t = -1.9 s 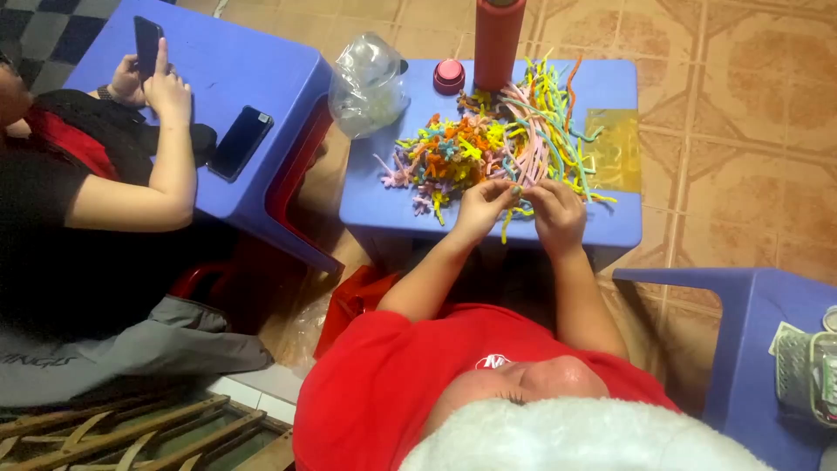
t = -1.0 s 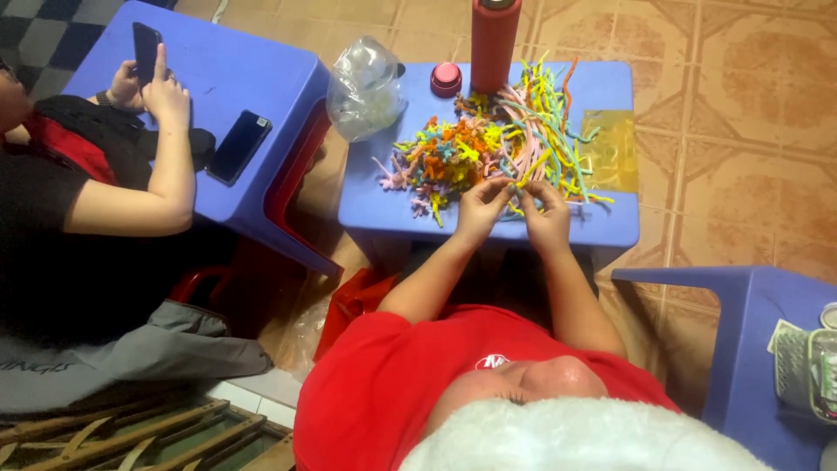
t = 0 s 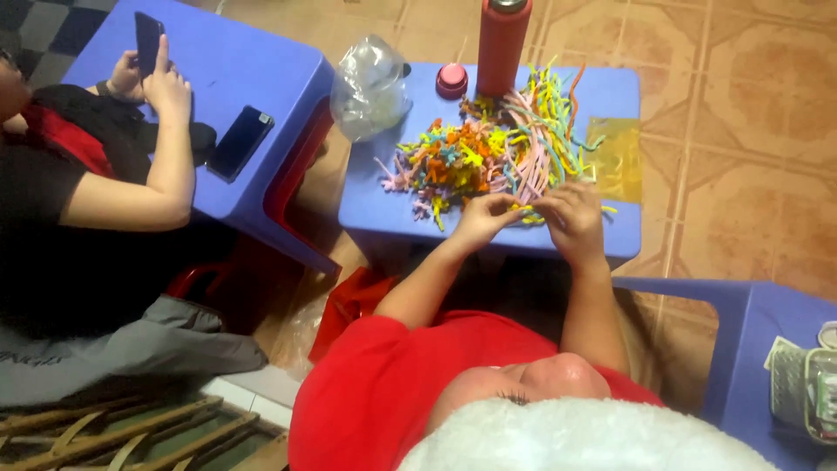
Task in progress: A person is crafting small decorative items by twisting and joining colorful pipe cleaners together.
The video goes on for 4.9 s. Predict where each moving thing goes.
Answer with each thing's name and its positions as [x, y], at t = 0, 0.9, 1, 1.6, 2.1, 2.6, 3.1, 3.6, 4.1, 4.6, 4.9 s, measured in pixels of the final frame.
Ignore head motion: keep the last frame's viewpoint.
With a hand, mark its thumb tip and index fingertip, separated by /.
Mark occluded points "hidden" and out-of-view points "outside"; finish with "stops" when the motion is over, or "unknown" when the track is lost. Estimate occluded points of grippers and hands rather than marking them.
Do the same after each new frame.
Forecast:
yellow pipe cleaner twisted into a small figure: [522, 207] [506, 198] [508, 203] [518, 203] [519, 203] [517, 205] [523, 211] [518, 197] [525, 201] stops
left hand: [527, 214]/[526, 203] [509, 192]/[507, 184] [514, 196]/[513, 182] [517, 197]/[515, 178] [518, 198]/[518, 176] [519, 206]/[517, 192] [525, 213]/[528, 207] [508, 186]/[509, 182] [506, 188]/[518, 188] [513, 192]/[524, 192] [517, 202]/[520, 194]
right hand: [534, 202]/[532, 202] [520, 201]/[510, 201] [528, 199]/[517, 202] [523, 203]/[521, 201] [521, 200]/[524, 201] [518, 209]/[521, 203] [525, 206]/[527, 201] [522, 191]/[525, 184] [532, 190]/[534, 186] [538, 193]/[543, 191] [536, 193]/[540, 192]

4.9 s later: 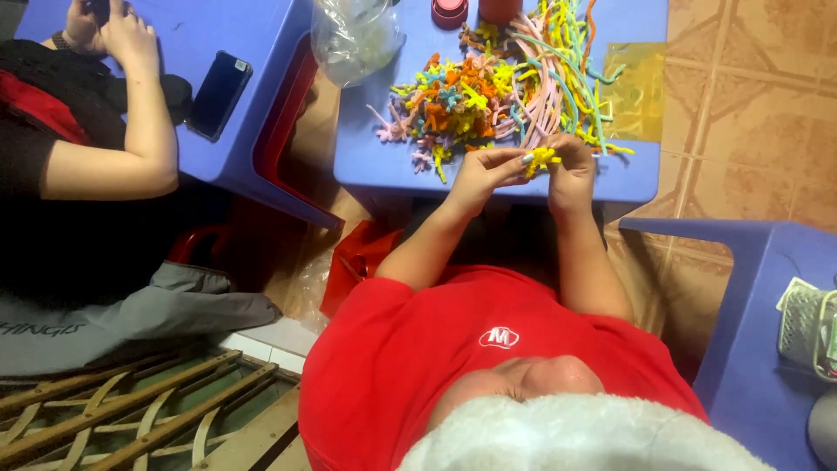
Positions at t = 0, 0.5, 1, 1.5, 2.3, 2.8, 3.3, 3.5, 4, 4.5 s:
right hand: [547, 147]/[552, 146] [551, 145]/[559, 144] [540, 153]/[545, 151] [554, 152]/[551, 158] [532, 164]/[531, 163] [522, 164]/[528, 157] [531, 159]/[536, 152] [523, 163]/[530, 150] [529, 159]/[534, 149] [541, 148]/[543, 150]

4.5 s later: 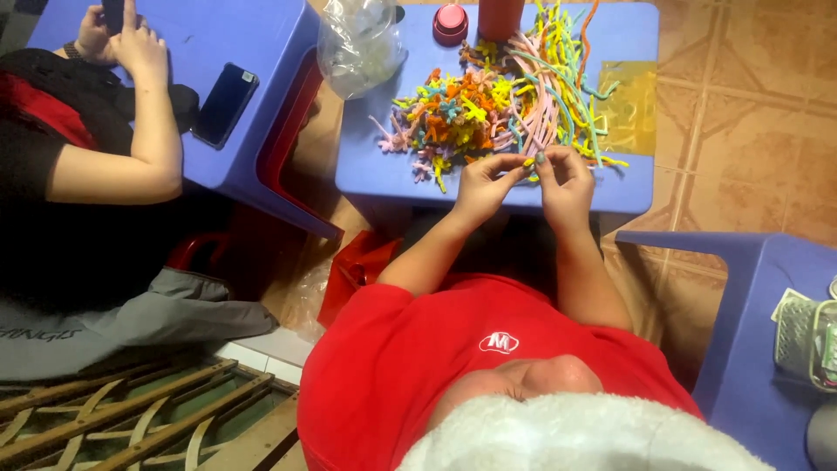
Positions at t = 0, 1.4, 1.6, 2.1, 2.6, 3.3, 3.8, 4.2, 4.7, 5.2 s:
yellow pipe cleaner twisted into a small figure: [530, 162] [492, 164] [486, 162] [486, 162] [486, 162] hidden hidden hidden hidden hidden
long yellow pipe cleaner: hidden hidden hidden [592, 132] [594, 126] [684, 140] [538, 179] [532, 155] [511, 154] [515, 156]
left hand: [527, 169]/[526, 155] [490, 148]/[492, 134] [458, 112]/[461, 97] [458, 119]/[450, 93] [476, 125]/[471, 107] [494, 137]/[501, 123] [531, 185]/[534, 185] [522, 152]/[525, 149] [510, 136]/[513, 136] [515, 138]/[517, 136]
right hand: [540, 154]/[542, 157] [528, 163]/[526, 154] [580, 139]/[575, 133] [613, 115]/[611, 108] [604, 108]/[606, 108] [747, 145]/[744, 153] [541, 181]/[538, 165] [544, 165]/[546, 159] [511, 162]/[515, 152] [517, 160]/[517, 159]

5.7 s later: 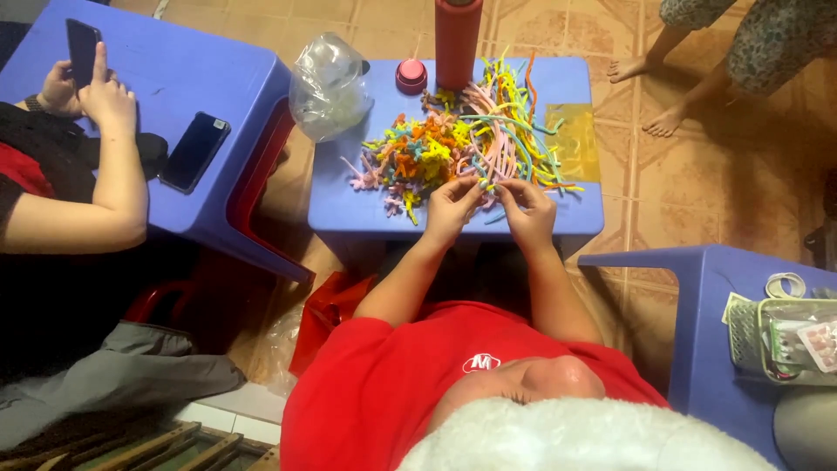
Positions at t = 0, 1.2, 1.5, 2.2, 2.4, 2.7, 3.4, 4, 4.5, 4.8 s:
long yellow pipe cleaner: [489, 187] [508, 224] [495, 176] [497, 207] [490, 211] [495, 212] [478, 238] [509, 236] [506, 176] [520, 161]
left hand: [484, 182]/[482, 177] [487, 186]/[488, 184] [489, 188]/[485, 181] [494, 207]/[495, 203] [487, 207]/[491, 202] [492, 214]/[490, 205] [469, 180]/[469, 175] [483, 190]/[478, 173] [487, 192]/[478, 167] [494, 197]/[491, 184]
right hand: [498, 187]/[500, 182] [492, 189]/[495, 189] [488, 187]/[488, 188] [500, 205]/[500, 195] [499, 204]/[499, 202] [498, 205]/[500, 200] [480, 201]/[481, 196] [488, 192]/[487, 187] [490, 191]/[492, 190] [489, 193]/[493, 193]

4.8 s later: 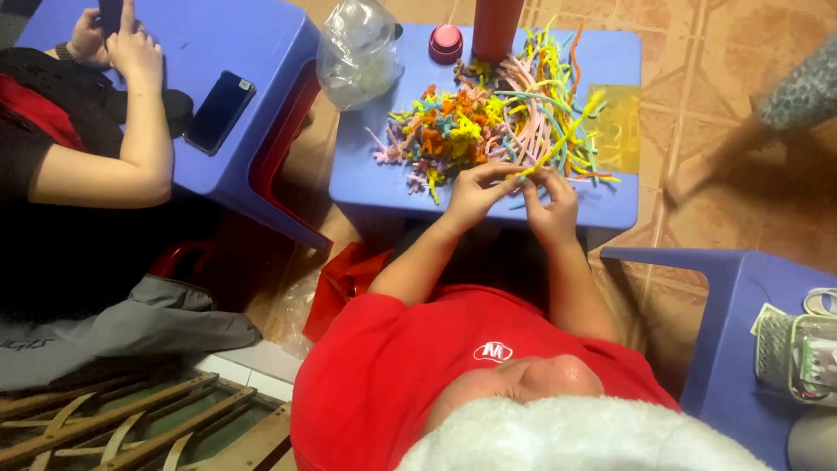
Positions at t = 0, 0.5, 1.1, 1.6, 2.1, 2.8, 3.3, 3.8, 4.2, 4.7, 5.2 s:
long yellow pipe cleaner: [560, 144] [533, 188] [519, 178] [512, 182] [515, 180] [530, 171] [531, 176] [528, 183] [502, 181] [513, 215] [550, 163]
left hand: [526, 181]/[524, 167] [524, 187]/[523, 181] [512, 167]/[511, 163] [515, 175]/[513, 172] [516, 170]/[516, 170] [521, 177]/[518, 162] [527, 191]/[524, 180] [524, 181]/[523, 174] [503, 162]/[492, 136] [515, 177]/[507, 144] [523, 182]/[521, 162]
right hand: [521, 176]/[526, 176] [529, 202]/[526, 173] [511, 182]/[511, 181] [518, 186]/[515, 181] [513, 181]/[516, 179] [527, 172]/[530, 169] [527, 185]/[536, 164] [526, 184]/[526, 182] [519, 181]/[519, 174] [513, 188]/[519, 178] [528, 176]/[534, 177]

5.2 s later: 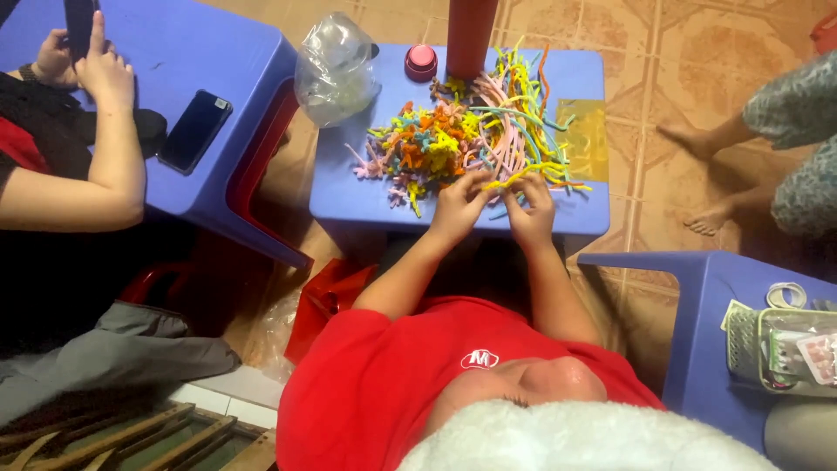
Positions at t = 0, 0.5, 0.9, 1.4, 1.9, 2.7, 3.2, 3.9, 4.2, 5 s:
long yellow pipe cleaner: [523, 173] [508, 169] [521, 168] [521, 174] [513, 190] [505, 201] [480, 183] [488, 185] [484, 192] [493, 214]
left hand: [499, 192]/[496, 172] [491, 184]/[489, 177] [489, 184]/[491, 178] [490, 186]/[490, 181] [501, 197]/[505, 194] [499, 204]/[500, 198] [477, 177]/[478, 175] [488, 183]/[476, 159] [488, 184]/[479, 163] [494, 186]/[494, 181]
right hand: [503, 186]/[509, 187] [553, 212]/[556, 201] [630, 235]/[714, 265] [586, 302]/[667, 353] [512, 203]/[507, 197] [509, 192]/[510, 194] [482, 204]/[481, 195] [485, 200]/[489, 193] [486, 197]/[493, 190] [500, 187]/[500, 188]

